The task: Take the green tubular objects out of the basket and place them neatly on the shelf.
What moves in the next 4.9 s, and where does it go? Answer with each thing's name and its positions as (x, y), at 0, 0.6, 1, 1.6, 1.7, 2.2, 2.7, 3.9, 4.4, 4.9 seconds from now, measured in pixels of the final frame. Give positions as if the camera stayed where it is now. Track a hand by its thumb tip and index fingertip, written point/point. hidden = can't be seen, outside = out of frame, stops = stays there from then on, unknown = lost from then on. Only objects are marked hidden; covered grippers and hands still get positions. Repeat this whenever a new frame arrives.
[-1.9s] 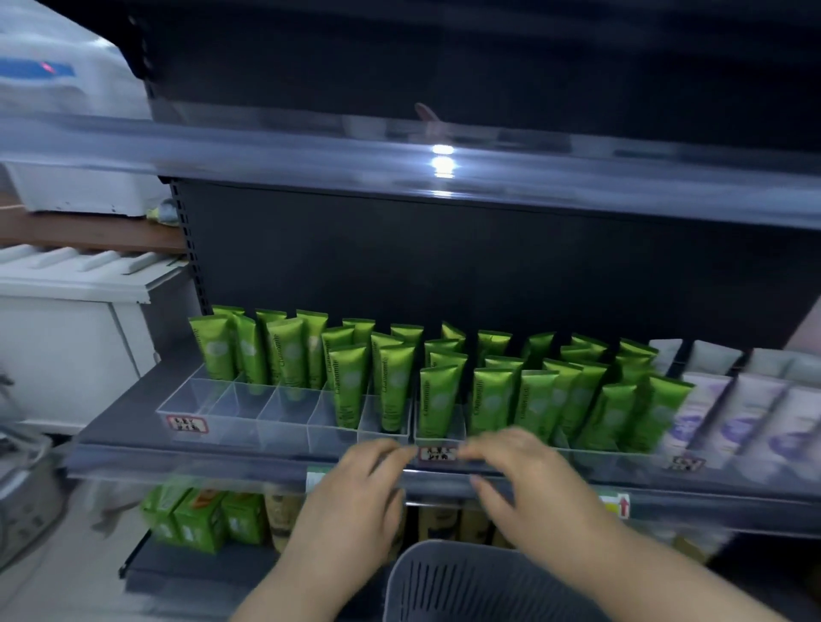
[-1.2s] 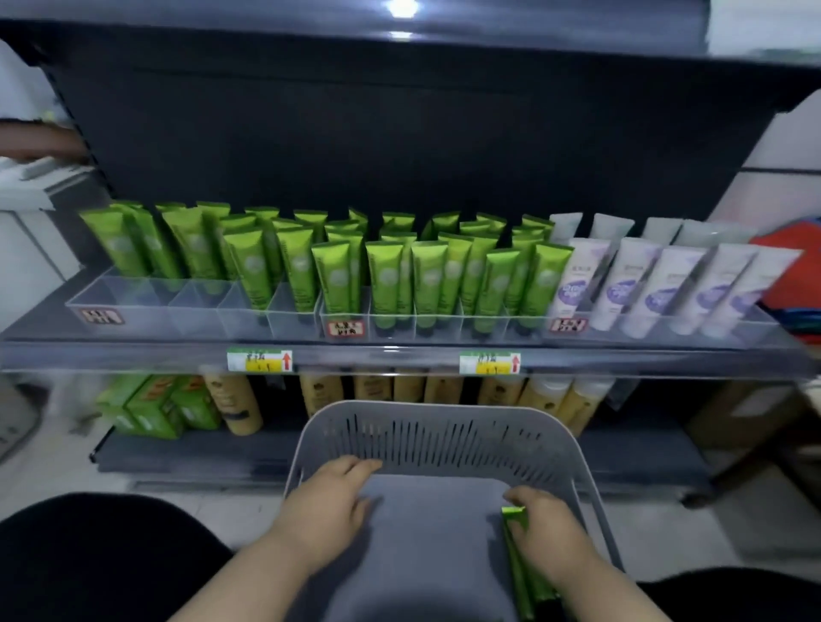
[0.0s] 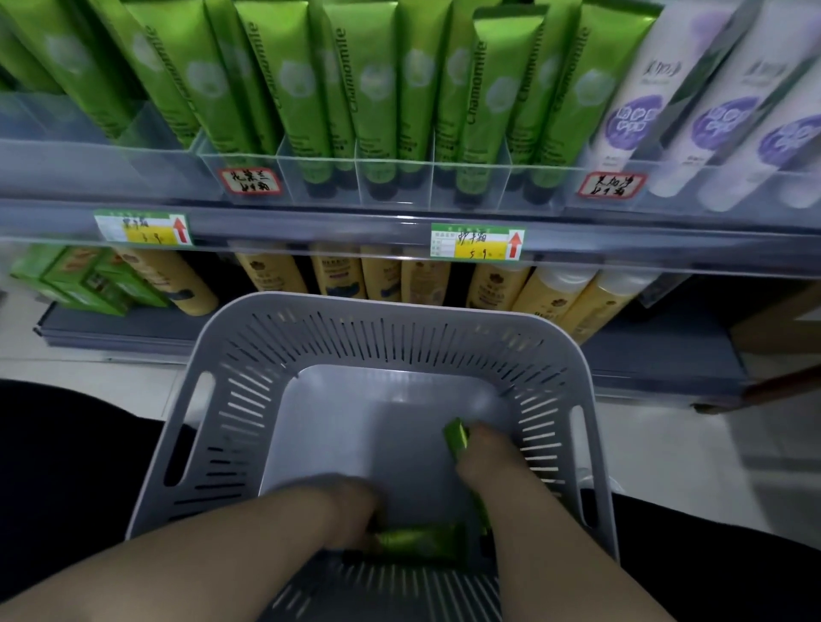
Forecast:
green hand cream tube: (410, 541) (369, 444) (349, 381) (231, 285) (215, 285) (127, 239) outside outside stops
green hand cream tube: (464, 455) (452, 434) (417, 414) (408, 467) (409, 452) (9, 123) outside outside (1, 65) (1, 65)
left hand: (374, 551)/(367, 525) (349, 464)/(349, 460) (347, 441)/(342, 400) (220, 333)/(227, 291) (206, 307)/(211, 275) outside/(45, 103) outside outside outside (152, 240)/(193, 231)
right hand: (466, 452)/(470, 436) (446, 420)/(451, 410) (413, 396)/(421, 387) (392, 446)/(399, 433) (392, 433)/(400, 421) outside outside outside outside (246, 217)/(214, 165)

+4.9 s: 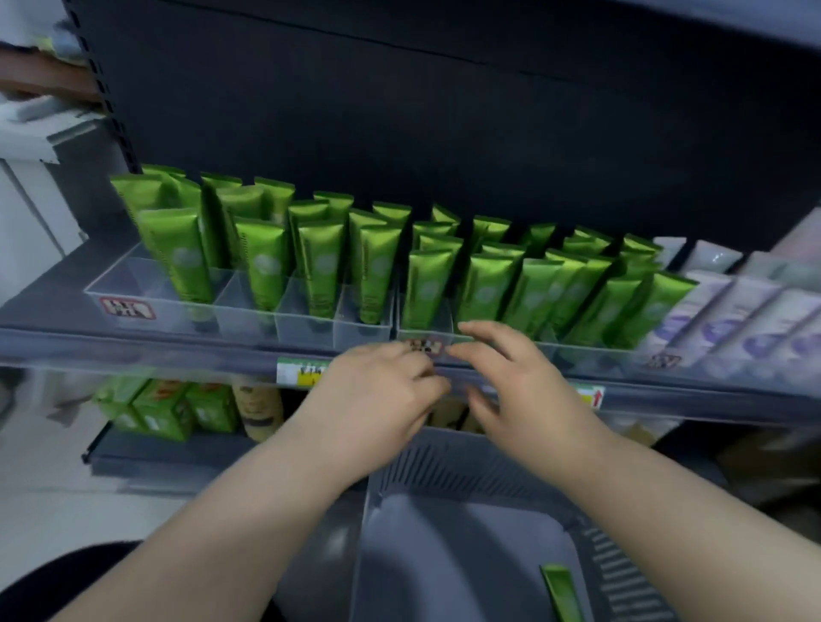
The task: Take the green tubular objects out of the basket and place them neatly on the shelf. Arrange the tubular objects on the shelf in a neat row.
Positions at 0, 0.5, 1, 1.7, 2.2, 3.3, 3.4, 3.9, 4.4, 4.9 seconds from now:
green hand cream tube: (562, 595) (562, 595) outside (525, 611) (509, 556) (307, 325) (261, 280) (37, 174) (100, 241) (123, 233)
left hand: (426, 407)/(433, 397) (475, 578)/(494, 547) outside/(477, 595) (494, 586)/(476, 540) (506, 545)/(512, 541) (312, 282)/(327, 258) (262, 232)/(274, 208) (15, 130)/(34, 108) (66, 217)/(102, 204) (55, 213)/(98, 175)
right hand: (470, 388)/(450, 351) (586, 589)/(577, 541) (571, 617)/(572, 587) (510, 589)/(518, 593) (501, 551)/(505, 553) (311, 343)/(312, 314) (279, 301)/(279, 278) (67, 173)/(64, 171) (119, 155)/(102, 155) (214, 175)/(197, 171)

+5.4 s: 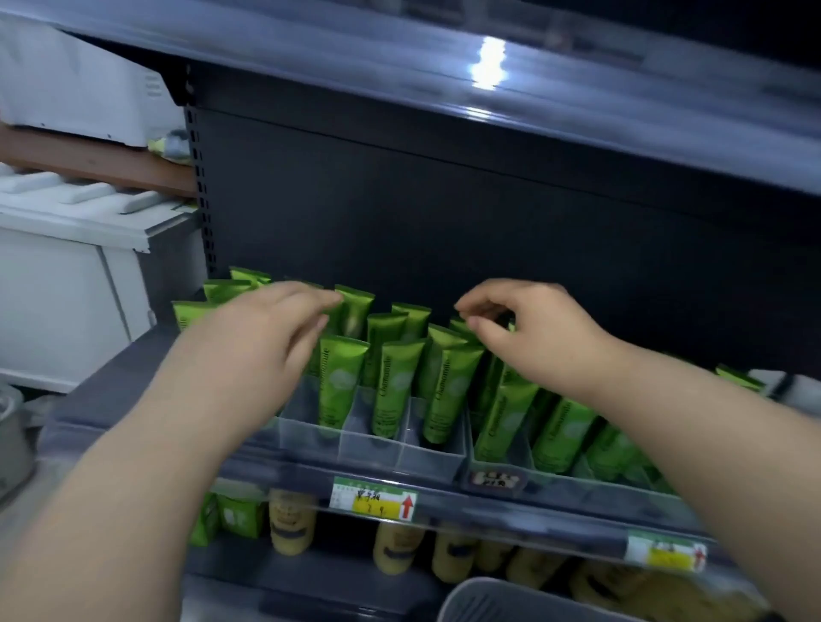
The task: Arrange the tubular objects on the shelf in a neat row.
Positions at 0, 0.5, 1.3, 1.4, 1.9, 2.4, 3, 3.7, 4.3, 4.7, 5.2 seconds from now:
green hand cream tube: (449, 394) (449, 394) (449, 394) (449, 394) (449, 394) (452, 392) (458, 401) (459, 416) (464, 421) (465, 419) (459, 412)
green hand cream tube: (439, 349) (439, 349) (439, 349) (439, 349) (439, 349) (453, 337) (472, 345) (458, 354) (463, 356) stops
left hand: (319, 315)/(338, 298) (446, 391)/(458, 378) (424, 365)/(432, 367) (418, 365)/(427, 367) (439, 386)/(450, 381) (426, 377)/(442, 359) (433, 367)/(460, 355) (462, 389)/(472, 379) (472, 368)/(477, 363) (481, 366)/(479, 343) (452, 353)/(455, 334)
right hand: (468, 316)/(447, 306) (550, 317)/(531, 310) (479, 306)/(470, 310) (477, 304)/(467, 310) (446, 310)/(447, 311) (451, 321)/(442, 324) (490, 312)/(482, 308) (468, 333)/(460, 329) (468, 340)/(463, 335) (480, 325)/(476, 324) (472, 313)/(467, 311)

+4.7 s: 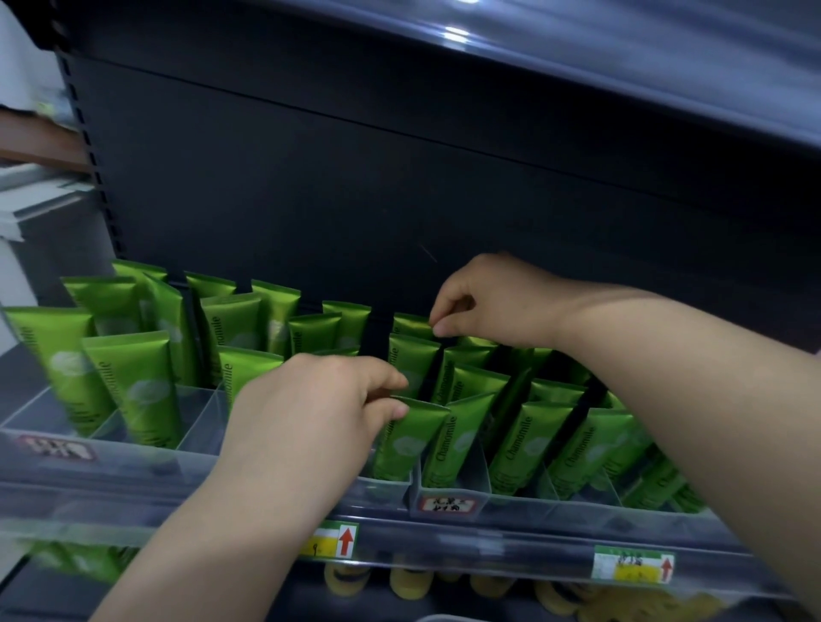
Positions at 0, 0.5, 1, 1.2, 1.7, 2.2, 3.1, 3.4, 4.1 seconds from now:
green hand cream tube: hidden hidden (329, 401) (328, 420) stops
green hand cream tube: (313, 333) (313, 333) (313, 333) (313, 333) (309, 333) (338, 345) (343, 351) stops
left hand: (420, 382)/(420, 351) (383, 368)/(389, 342) (304, 383)/(330, 361) (306, 360)/(348, 356) (320, 381)/(340, 368) (313, 382)/(337, 358) (284, 351)/(299, 338) (214, 327)/(235, 316) (176, 329)/(201, 315)
right hand: (426, 326)/(422, 324) (416, 311)/(411, 309) (361, 295)/(349, 287) (351, 300)/(340, 296) (316, 312)/(308, 305) (340, 324)/(334, 316) (343, 309)/(344, 304) (314, 264)/(313, 265) (298, 274)/(279, 289)

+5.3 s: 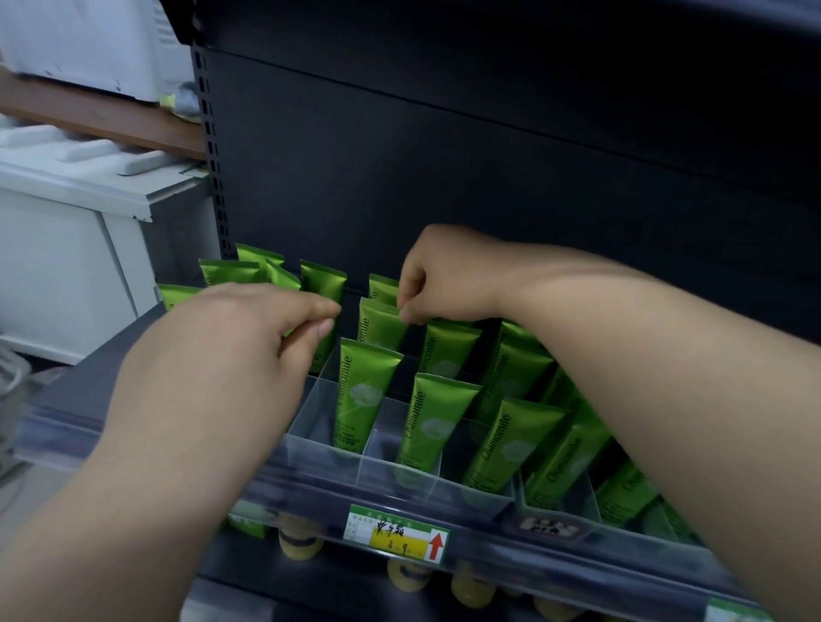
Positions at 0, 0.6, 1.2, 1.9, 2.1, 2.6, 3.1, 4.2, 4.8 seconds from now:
green hand cream tube: (282, 276) (282, 276) (282, 276) (282, 276) (282, 276) (303, 314) (304, 319) (307, 309) (307, 309)
green hand cream tube: (323, 282) (323, 282) (323, 282) (325, 306) (324, 306) hidden hidden (324, 276) (324, 276)
left hand: (320, 322)/(336, 311) (364, 322)/(385, 331) (345, 339)/(364, 334) (244, 289)/(281, 265) (220, 265)/(246, 223) (202, 268)/(236, 219) (245, 330)/(267, 312) (252, 331)/(284, 326) (105, 256)/(176, 233)
right hand: (397, 318)/(394, 316) (402, 270)/(408, 284) (381, 257)/(380, 267) (343, 257)/(330, 260) (330, 254)/(323, 251) (317, 258)/(301, 268) (292, 283)/(301, 277) (265, 246)/(268, 250) (258, 228)/(262, 236)

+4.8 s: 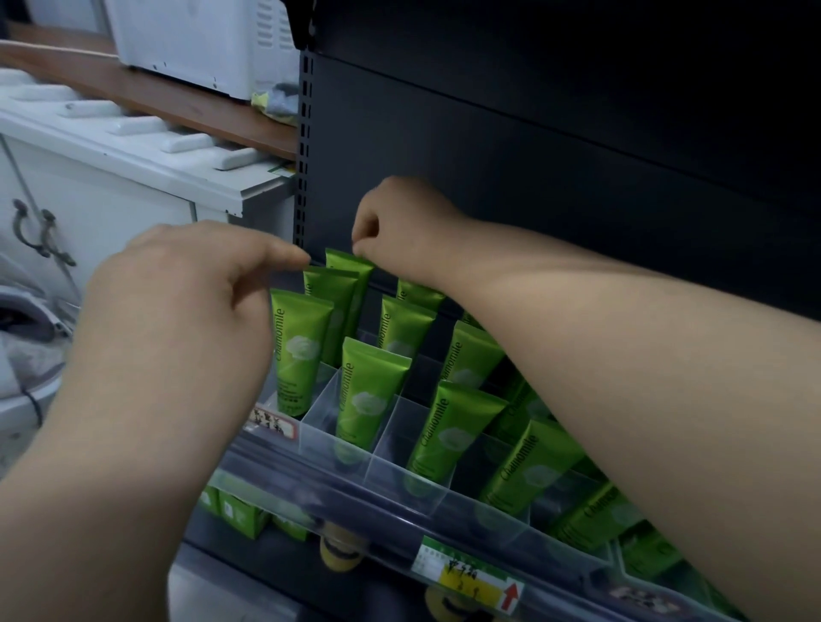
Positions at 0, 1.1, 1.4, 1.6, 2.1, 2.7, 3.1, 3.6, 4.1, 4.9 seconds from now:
green hand cream tube: (298, 351) (309, 369) (304, 378) (300, 374) (295, 372) (304, 378) stops
left hand: (245, 262)/(309, 243) (322, 307)/(343, 321) (325, 316)/(348, 332) (314, 313)/(342, 319) (311, 318)/(339, 321) (388, 304)/(408, 271) outside/(794, 381) outside outside outside
right hand: (361, 238)/(360, 246) (413, 242)/(408, 245) (425, 270)/(418, 266) (431, 275)/(423, 272) (433, 275)/(423, 275) (482, 300)/(466, 286) outside/(788, 393) outside outside outside

